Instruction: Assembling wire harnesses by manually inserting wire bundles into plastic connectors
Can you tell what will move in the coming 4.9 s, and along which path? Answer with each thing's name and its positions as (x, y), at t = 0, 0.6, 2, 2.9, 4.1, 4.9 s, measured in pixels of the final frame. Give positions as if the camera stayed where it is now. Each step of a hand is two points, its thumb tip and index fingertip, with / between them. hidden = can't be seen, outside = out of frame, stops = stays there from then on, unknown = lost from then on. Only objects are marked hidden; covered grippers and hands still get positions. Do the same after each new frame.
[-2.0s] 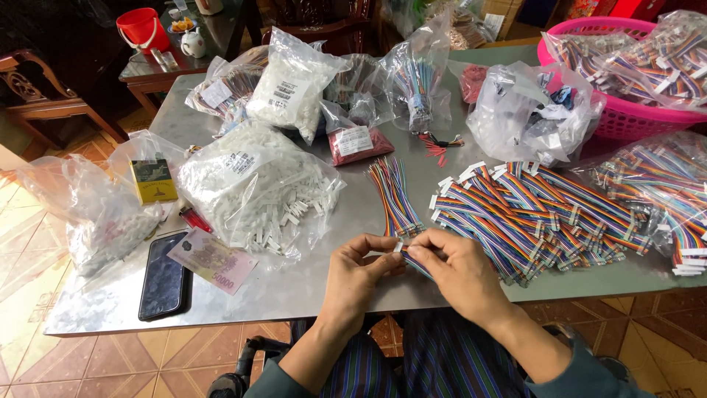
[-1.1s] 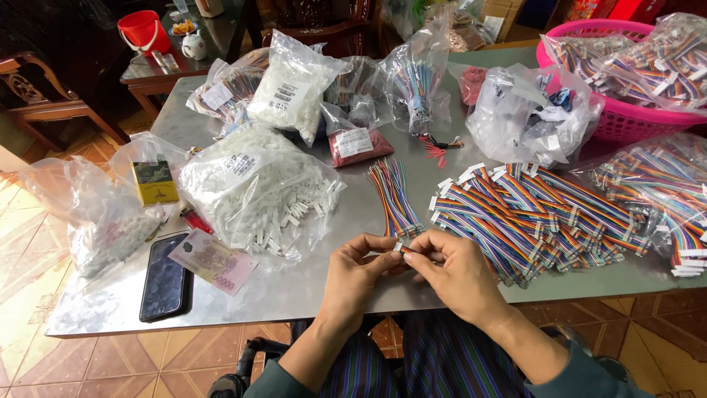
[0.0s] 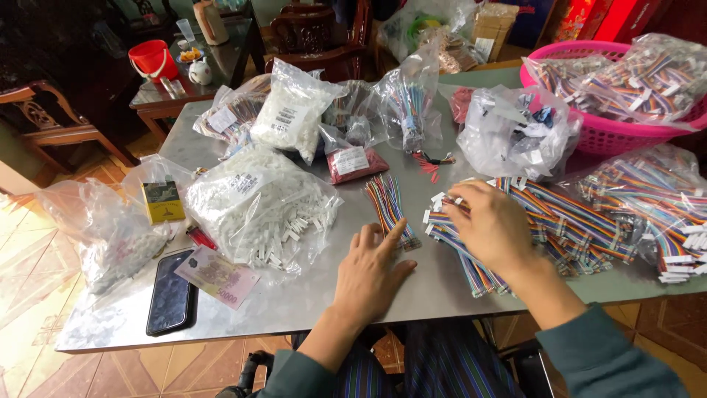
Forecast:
rainbow ribbon cable: hidden (380, 220) (403, 255) (428, 276) (426, 308) (433, 289)
left hand: (413, 262)/(403, 220) (371, 236)/(376, 230) (396, 285)/(378, 250) (414, 314)/(405, 261) (395, 264)/(392, 275) (299, 238)/(297, 244)
right hand: (448, 205)/(450, 195) (389, 268)/(385, 245) (389, 278)/(389, 281) (422, 246)/(422, 246) (391, 279)/(397, 292) (404, 262)/(403, 271)

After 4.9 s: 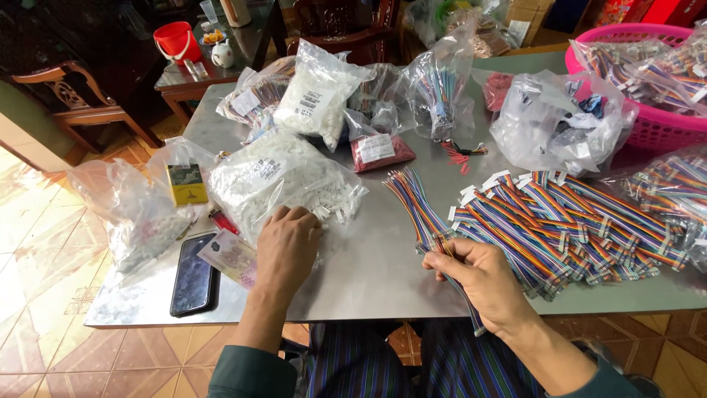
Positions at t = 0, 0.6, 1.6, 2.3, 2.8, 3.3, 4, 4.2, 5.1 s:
rainbow ribbon cable: (458, 287) (463, 279) (446, 264) stops
left hand: (319, 227)/(317, 233) (333, 224)/(328, 226) (411, 249)/(416, 243) (412, 251)/(419, 244) (413, 263)/(421, 247) stops
right hand: (429, 257)/(427, 266) (428, 258)/(440, 275) (427, 265)/(429, 271) (430, 261)/(444, 279) (429, 266)/(444, 279) (431, 263)/(436, 274) (430, 258)/(439, 274) (429, 263)/(438, 278) (429, 261)/(432, 275)

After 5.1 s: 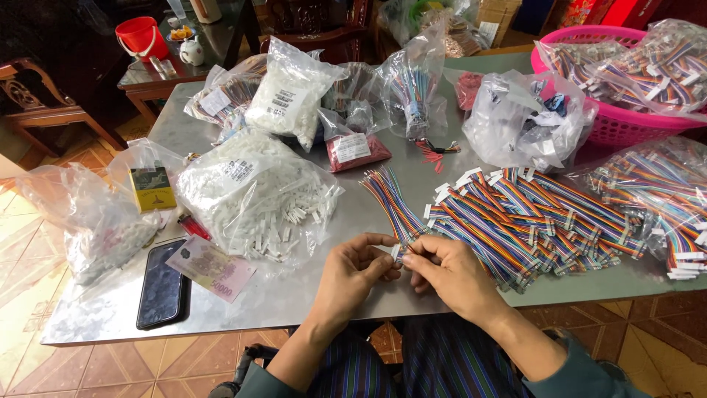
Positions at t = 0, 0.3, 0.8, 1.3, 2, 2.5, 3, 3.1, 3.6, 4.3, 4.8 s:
rainbow ribbon cable: (419, 258) (418, 260) (414, 261) (410, 266) (410, 267) (436, 265) (400, 230) (400, 229) (434, 264) (424, 311) (430, 296)
white plastic connector: (395, 252) (395, 251) (395, 247) (394, 250) (397, 249) (435, 211) (385, 175) (386, 175) (430, 205) (392, 259) (385, 260)
left hand: (391, 257)/(398, 245) (389, 260)/(394, 242) (391, 249)/(396, 258) (388, 248)/(389, 267) (391, 248)/(388, 267) (439, 302)/(427, 320) (412, 275)/(397, 288) (414, 278)/(399, 288) (444, 320)/(426, 324) (398, 259)/(393, 265) (390, 262)/(391, 259)
right hand: (405, 258)/(409, 271) (403, 265)/(403, 271) (401, 259)/(403, 271) (398, 259)/(397, 266) (397, 260)/(403, 279) (439, 225)/(424, 230) (401, 268)/(403, 275) (402, 265)/(404, 272) (439, 230)/(437, 232) (396, 273)/(406, 285) (411, 253)/(411, 260)

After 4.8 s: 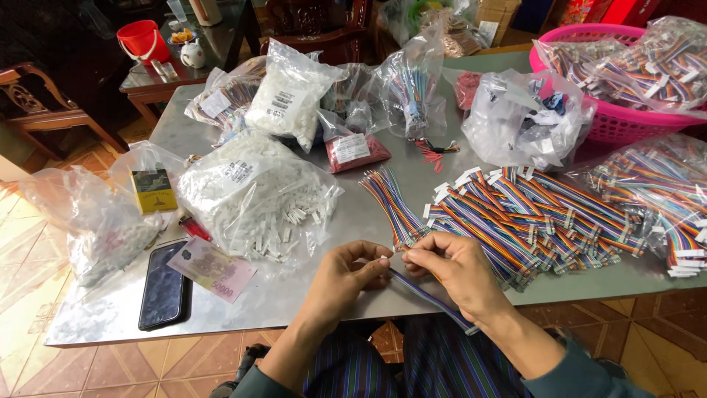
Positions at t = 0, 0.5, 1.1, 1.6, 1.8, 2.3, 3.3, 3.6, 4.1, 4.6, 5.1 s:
rainbow ribbon cable: (429, 295) (435, 301) (437, 301) (441, 307) (438, 308) (417, 272) (470, 204) (457, 275) (455, 274) (472, 202) (470, 224)
white plastic connector: (383, 260) (385, 254) (388, 254) (393, 253) (391, 253) (392, 252) (444, 189) (438, 223) (432, 228) (459, 173) (462, 175)
rainbow ribbon cable: hidden hidden hidden hidden hidden hidden hidden hidden (371, 194) (379, 196) (370, 209)
left hand: (388, 262)/(390, 259) (383, 247)/(387, 246) (384, 250)/(389, 246) (396, 259)/(395, 251) (394, 260)/(394, 250) (394, 258)/(394, 248) (418, 256)/(398, 213) (426, 242)/(412, 217) (408, 237)/(398, 226) (357, 223)/(365, 213) (380, 254)/(362, 230)
right hand: (409, 253)/(409, 260) (401, 258)/(402, 262) (405, 254)/(405, 265) (408, 257)/(411, 269) (406, 259)/(410, 271) (405, 257)/(407, 269) (464, 209)/(461, 202) (443, 238)/(435, 217) (441, 264)/(442, 242) (468, 205)/(463, 186) (398, 228)/(387, 225)

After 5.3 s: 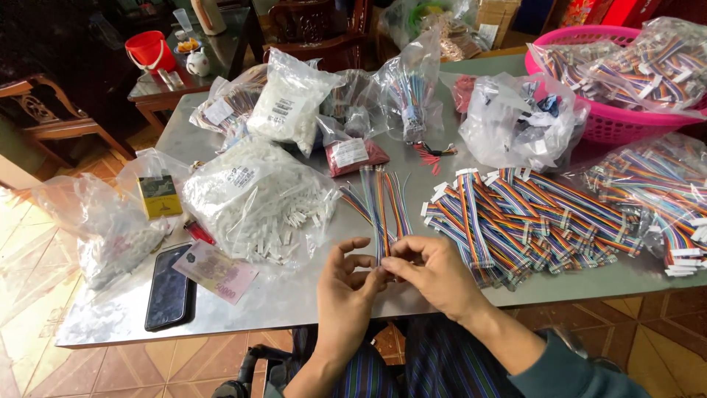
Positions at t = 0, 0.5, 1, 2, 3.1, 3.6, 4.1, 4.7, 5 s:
rainbow ribbon cable: (376, 219) (399, 236) (410, 242) (416, 308) (429, 287) (430, 269) (411, 248) stops
left hand: (385, 267)/(368, 244) (396, 276)/(377, 250) (401, 287)/(387, 246) (394, 259)/(394, 266) (300, 239)/(281, 235) (327, 225)/(321, 220) (380, 242)/(386, 239) (383, 243)/(388, 240) (386, 245)/(390, 241)
right hand: (383, 262)/(386, 270) (386, 271)/(383, 272) (391, 271)/(389, 267) (390, 275)/(404, 284) (395, 257)/(402, 268) (397, 260)/(406, 268) (394, 259)/(401, 266) (400, 262)/(406, 268) (398, 257)/(408, 273)

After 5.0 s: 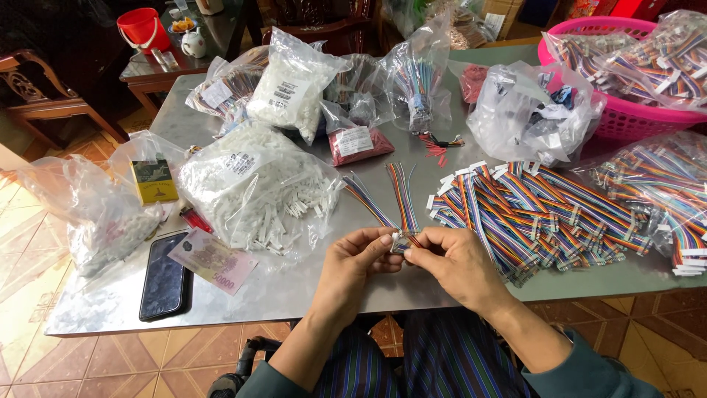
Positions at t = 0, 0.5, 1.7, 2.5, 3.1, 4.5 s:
rainbow ribbon cable: (419, 244) (420, 246) (416, 249) (407, 253) (406, 260) (384, 215)
white plastic connector: (395, 242) (397, 245) (395, 244) (395, 238) (387, 232) (369, 162)
left hand: (392, 238)/(396, 234) (395, 252)/(396, 234) (388, 249)/(392, 235) (390, 239)/(394, 256) (383, 229)/(386, 242) (397, 265)/(395, 269)
right hand: (405, 250)/(415, 267) (408, 258)/(412, 268) (401, 257)/(398, 264) (398, 251)/(393, 259) (380, 246)/(381, 258) (391, 259)/(389, 254)

